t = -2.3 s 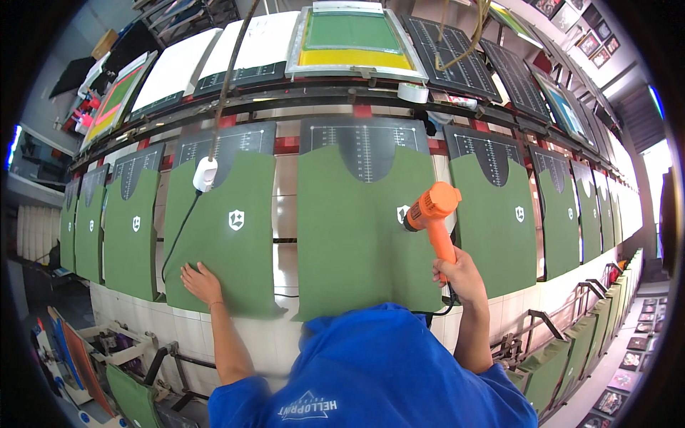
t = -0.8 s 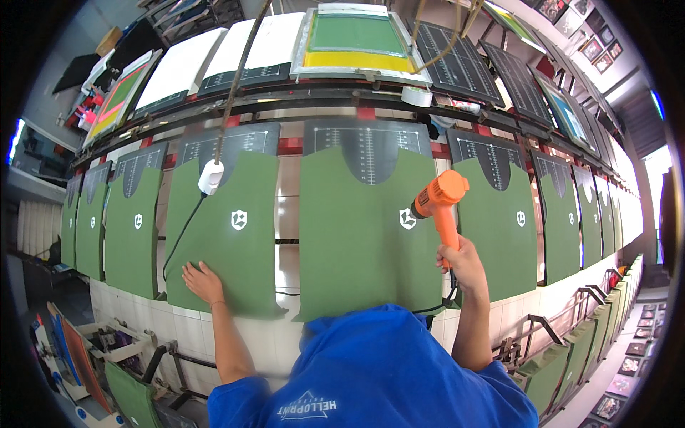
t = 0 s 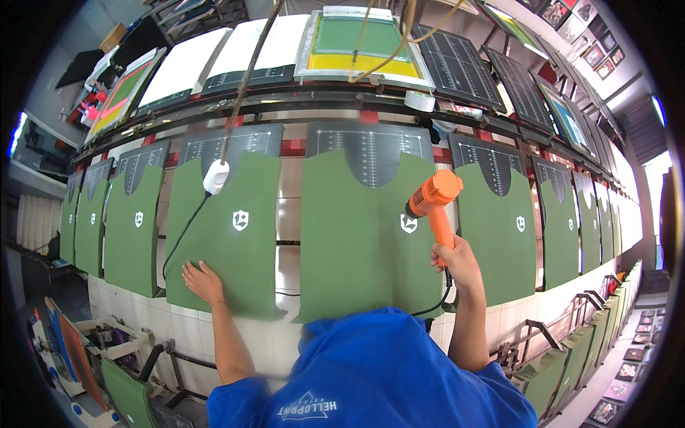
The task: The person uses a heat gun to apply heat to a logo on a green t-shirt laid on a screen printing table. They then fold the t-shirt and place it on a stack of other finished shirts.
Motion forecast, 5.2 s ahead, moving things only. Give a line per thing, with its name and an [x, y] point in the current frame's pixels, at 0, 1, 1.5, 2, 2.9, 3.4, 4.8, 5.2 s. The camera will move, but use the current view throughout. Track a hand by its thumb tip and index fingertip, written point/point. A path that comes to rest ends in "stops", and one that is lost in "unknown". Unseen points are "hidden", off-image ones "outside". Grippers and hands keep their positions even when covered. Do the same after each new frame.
orange heat gun: [436, 202] [433, 211] [435, 218] [435, 199] [364, 229] [194, 271] [233, 208] [231, 204]
power cord with white plug socket: [216, 178] [216, 178] [216, 178] [216, 178] [120, 299] [32, 302] [118, 252] [159, 221]
right hand: [435, 247]/[434, 243] [435, 259]/[433, 253] [438, 266]/[438, 260] [434, 247]/[432, 241] [366, 284]/[365, 265] [209, 320]/[211, 304] [223, 251]/[232, 247] [220, 248]/[229, 245]

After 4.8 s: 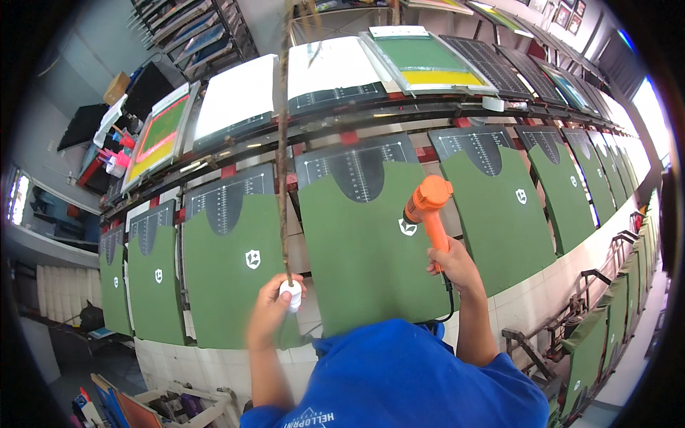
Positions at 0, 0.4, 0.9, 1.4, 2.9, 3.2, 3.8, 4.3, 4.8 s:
power cord with white plug socket: [290, 294] [295, 254] [303, 254] [297, 252] [290, 246] [282, 244] stops
left hand: [292, 290]/[299, 281] [292, 297]/[294, 304] [291, 300]/[288, 309] [291, 299]/[289, 309] [284, 293]/[286, 301] stops
right hand: [430, 249]/[430, 246] [424, 249]/[425, 245] [424, 246]/[425, 244] [430, 244]/[431, 243] [436, 246]/[437, 245] [434, 254]/[434, 250] [437, 253]/[438, 250] [438, 255]/[440, 254] [438, 262]/[438, 261]

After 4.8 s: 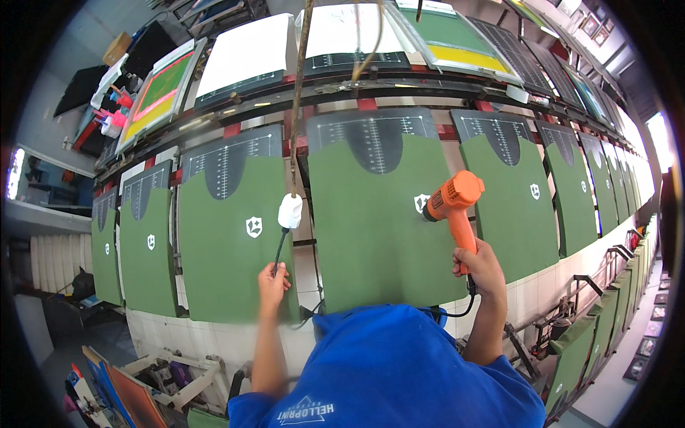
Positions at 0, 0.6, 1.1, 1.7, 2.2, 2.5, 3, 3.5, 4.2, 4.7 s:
orange heat gun: [455, 203] [445, 200] [448, 195] [442, 185] [440, 183] [442, 192] [455, 202] [449, 191] [218, 234] [242, 208]
power cord with white plug socket: [289, 211] [288, 211] [295, 210] [294, 212] [292, 211] [290, 210] [287, 207] [266, 233] [183, 223] [253, 195]
right hand: [456, 249]/[455, 247] [448, 245]/[447, 244] [449, 239]/[450, 238] [443, 231]/[443, 231] [441, 229]/[441, 226] [444, 241]/[444, 238] [451, 250]/[451, 245] [431, 237]/[431, 227] [227, 278]/[232, 272] [240, 251]/[247, 246]

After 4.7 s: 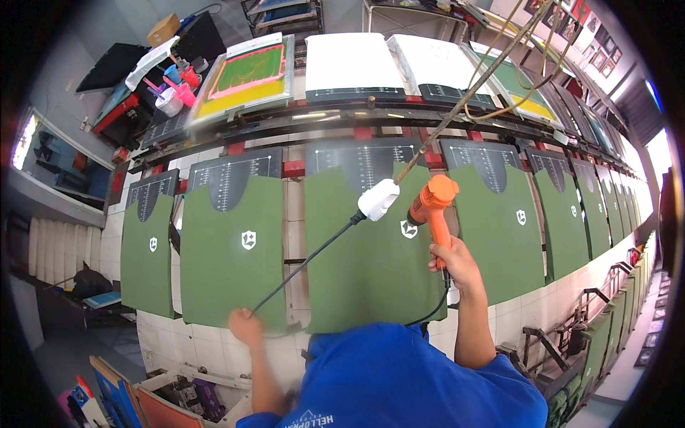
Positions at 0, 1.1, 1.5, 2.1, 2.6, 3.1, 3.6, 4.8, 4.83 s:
orange heat gun: [435, 205] [423, 209] [425, 212] [426, 218] [430, 223] [437, 223] [441, 218] [430, 208] [430, 208]
power cord with white plug socket: [378, 200] [396, 196] [402, 202] [397, 197] [391, 190] [395, 195] stops
right hand: [432, 245]/[431, 242] [423, 251]/[424, 247] [423, 255]/[425, 252] [426, 262]/[428, 258] [431, 267]/[432, 262] [436, 267]/[437, 263] [439, 261]/[440, 260] [430, 248]/[431, 247] [430, 248]/[431, 247]

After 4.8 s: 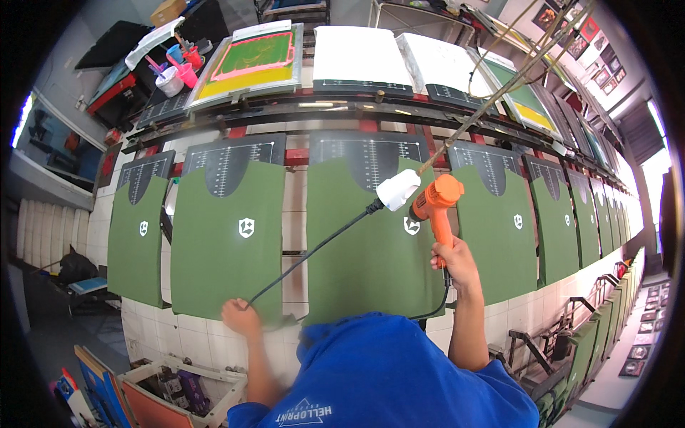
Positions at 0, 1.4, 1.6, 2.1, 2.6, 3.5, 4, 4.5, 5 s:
orange heat gun: [437, 205] [441, 222] [447, 216] [282, 237] [233, 209] [235, 207] [241, 206] [246, 208] [244, 213]
power cord with white plug socket: [398, 189] [378, 193] [373, 212] [390, 92] [423, 115] [439, 125] [435, 130] [428, 120] [430, 119]
left hand: [239, 300]/[237, 304] [233, 307]/[233, 307] [205, 315]/[205, 314] [130, 289]/[133, 288] [149, 282]/[149, 284] stops
right hand: [434, 245]/[435, 244] [443, 262]/[442, 259] [443, 255]/[443, 252] [289, 283]/[294, 275] [230, 251]/[238, 248] [230, 252]/[237, 247] [236, 251]/[242, 248] [241, 252]/[247, 250] [240, 259]/[246, 253]

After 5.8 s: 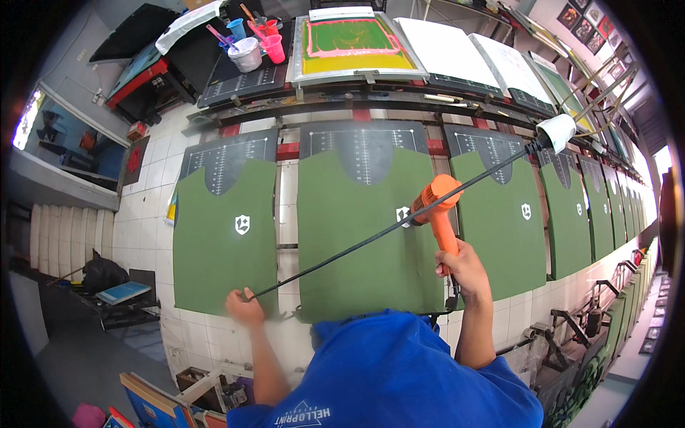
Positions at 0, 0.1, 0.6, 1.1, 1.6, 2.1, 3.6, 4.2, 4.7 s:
orange heat gun: [437, 207] [437, 207] [434, 212] [430, 211] [425, 207] [421, 204] [435, 198] [434, 210] [392, 201]
left hand: [246, 290]/[240, 294] [246, 290]/[240, 294] [245, 289]/[240, 294] [246, 290]/[240, 294] [246, 289]/[241, 293] [246, 290]/[240, 293] [246, 289]/[240, 293] [247, 286]/[242, 291] [230, 319]/[230, 326]
right hand: [437, 252]/[437, 248] [436, 254]/[436, 249] [436, 261]/[435, 252] [434, 262]/[432, 252] [429, 258]/[427, 249] [425, 256]/[423, 243] [436, 246]/[436, 241] [439, 258]/[438, 250] [397, 247]/[394, 236]

